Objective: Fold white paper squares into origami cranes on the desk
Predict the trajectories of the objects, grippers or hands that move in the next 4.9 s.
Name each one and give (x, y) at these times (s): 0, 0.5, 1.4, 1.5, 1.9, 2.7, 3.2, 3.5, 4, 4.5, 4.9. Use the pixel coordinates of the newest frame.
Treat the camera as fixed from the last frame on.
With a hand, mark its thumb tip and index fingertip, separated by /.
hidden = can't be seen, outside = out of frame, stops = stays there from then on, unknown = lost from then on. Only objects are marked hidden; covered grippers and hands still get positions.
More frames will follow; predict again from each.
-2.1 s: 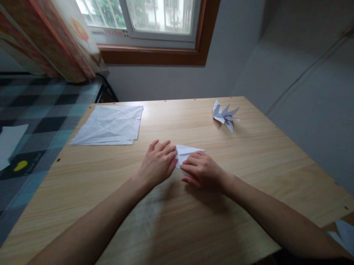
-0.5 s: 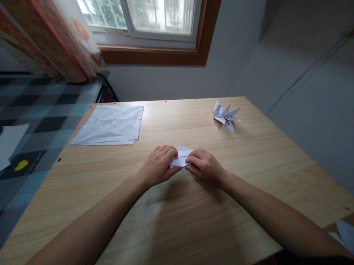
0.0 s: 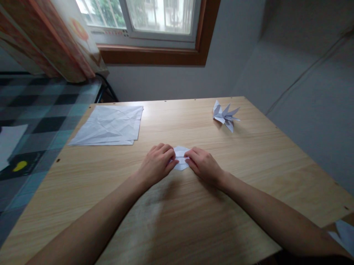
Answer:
left hand: (178, 161)/(174, 161) (178, 161)/(178, 162) (180, 164)/(180, 163) (180, 164)/(180, 164) (180, 166)/(182, 164) (181, 170)/(179, 164) (179, 163)/(178, 162) (180, 164)/(175, 166) (176, 156)/(175, 151) (184, 171)/(179, 166) (180, 162)/(176, 165)
right hand: (187, 159)/(184, 159) (187, 163)/(185, 165) (186, 160)/(180, 158) (185, 163)/(180, 158) (189, 166)/(185, 166) (189, 158)/(185, 156) (188, 161)/(189, 158) (186, 166)/(196, 165) (190, 154)/(196, 157) (184, 167)/(188, 165) (186, 160)/(189, 162)

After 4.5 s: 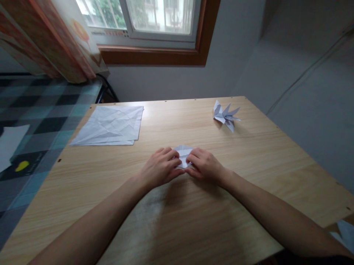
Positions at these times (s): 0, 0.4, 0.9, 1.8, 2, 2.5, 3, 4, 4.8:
left hand: (184, 170)/(180, 166) (180, 162)/(176, 164) (175, 161)/(182, 161) (178, 159)/(174, 163) (178, 159)/(175, 161) (176, 163)/(184, 163) (180, 163)/(182, 162) (181, 164)/(183, 160) (179, 161)/(181, 160)
right hand: (185, 167)/(188, 165) (187, 159)/(189, 162) (188, 160)/(186, 163) (187, 158)/(189, 162) (187, 158)/(189, 161) (194, 163)/(194, 168) (194, 153)/(189, 148) (189, 159)/(180, 155) (188, 158)/(189, 156)

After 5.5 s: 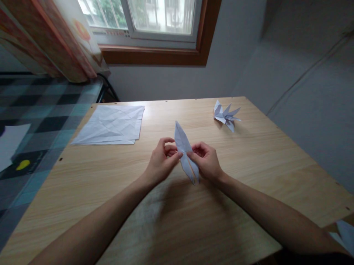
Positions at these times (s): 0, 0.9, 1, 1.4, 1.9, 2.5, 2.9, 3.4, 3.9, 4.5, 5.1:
white paper origami crane: (186, 153) (185, 151) (185, 151) (185, 151) (179, 149) (178, 151) (178, 152) (180, 155) (182, 161) (188, 157) (185, 156)
left hand: (182, 154)/(175, 143) (183, 153)/(174, 146) (182, 153)/(173, 146) (184, 155)/(179, 159) (183, 157)/(183, 161) (182, 158)/(186, 156) (184, 156)/(185, 158) (184, 155)/(184, 156) (184, 153)/(184, 162) (187, 158)/(180, 163) (181, 152)/(183, 150)
right hand: (186, 153)/(189, 152) (186, 152)/(190, 152) (186, 152)/(190, 152) (187, 153)/(189, 153) (189, 158)/(183, 160) (189, 158)/(185, 147) (188, 158)/(180, 154) (186, 155)/(188, 155) (182, 157)/(190, 159) (191, 147)/(192, 151) (192, 150)/(193, 145)

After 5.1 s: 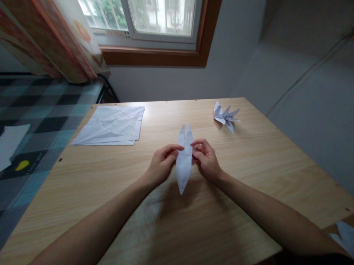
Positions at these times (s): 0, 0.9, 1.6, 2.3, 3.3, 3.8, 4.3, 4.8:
white paper origami crane: (185, 157) (186, 157) (185, 157) (180, 157) (184, 145) (183, 146) (181, 153) (184, 148)
left hand: (181, 153)/(183, 151) (181, 160)/(185, 151) (183, 155)/(174, 157) (180, 151)/(180, 157) (178, 161)/(182, 154) (183, 157)/(174, 151) (181, 153)/(172, 154) (187, 159)/(183, 163)
right hand: (191, 151)/(193, 145) (192, 158)/(188, 151) (186, 155)/(194, 143) (184, 163)/(181, 157) (185, 156)/(187, 156) (185, 156)/(189, 142) (182, 161)/(189, 163) (183, 161)/(189, 162)

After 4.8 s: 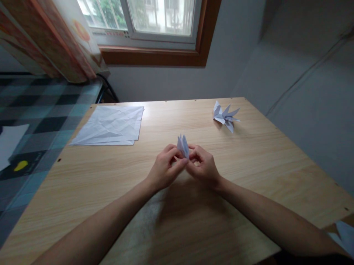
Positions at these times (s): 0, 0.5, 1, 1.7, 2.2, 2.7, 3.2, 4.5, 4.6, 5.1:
white paper origami crane: (184, 148) (185, 147) (182, 148) (184, 152) (182, 155) (182, 156) (186, 155) (183, 152) (182, 152) (183, 148)
left hand: (186, 160)/(183, 163) (184, 157)/(180, 157) (183, 158)/(181, 156) unknown
right hand: (182, 161)/(189, 162) (183, 160)/(188, 155) (182, 160)/(189, 150) (184, 162)/(189, 154) (185, 163)/(187, 152) (187, 162)/(189, 148) (187, 162)/(189, 145) (194, 156)/(199, 141) (195, 156)/(197, 143) (197, 145)/(203, 143)

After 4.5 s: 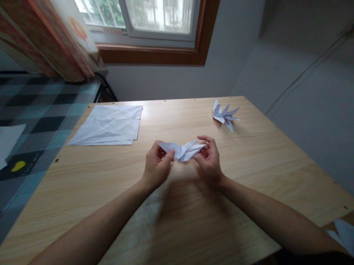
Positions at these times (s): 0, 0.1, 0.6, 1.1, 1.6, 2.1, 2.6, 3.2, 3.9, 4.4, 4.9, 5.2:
white paper origami crane: (182, 152) (181, 152) (182, 147) (180, 145) (176, 149) (175, 163) (178, 170) (178, 169) (178, 166) (185, 164) (191, 145) (213, 113)
left hand: (174, 151)/(169, 152) (174, 151)/(166, 147) (168, 146)/(163, 144) (160, 141)/(156, 138) (171, 150)/(166, 137) (183, 160)/(182, 162) (187, 168)/(178, 175) (186, 167)/(184, 171) (187, 162)/(181, 166) (189, 171)/(186, 152) (188, 165)/(178, 137) (183, 159)/(176, 138)
right hand: (194, 155)/(198, 140) (194, 155)/(197, 143) (196, 144)/(202, 143) (198, 144)/(203, 141) (188, 156)/(188, 154) (191, 158)/(187, 150) (191, 162)/(182, 158) (189, 162)/(187, 165) (185, 161)/(185, 161) (194, 152)/(194, 157) (201, 140)/(203, 143) (222, 109)/(222, 113)

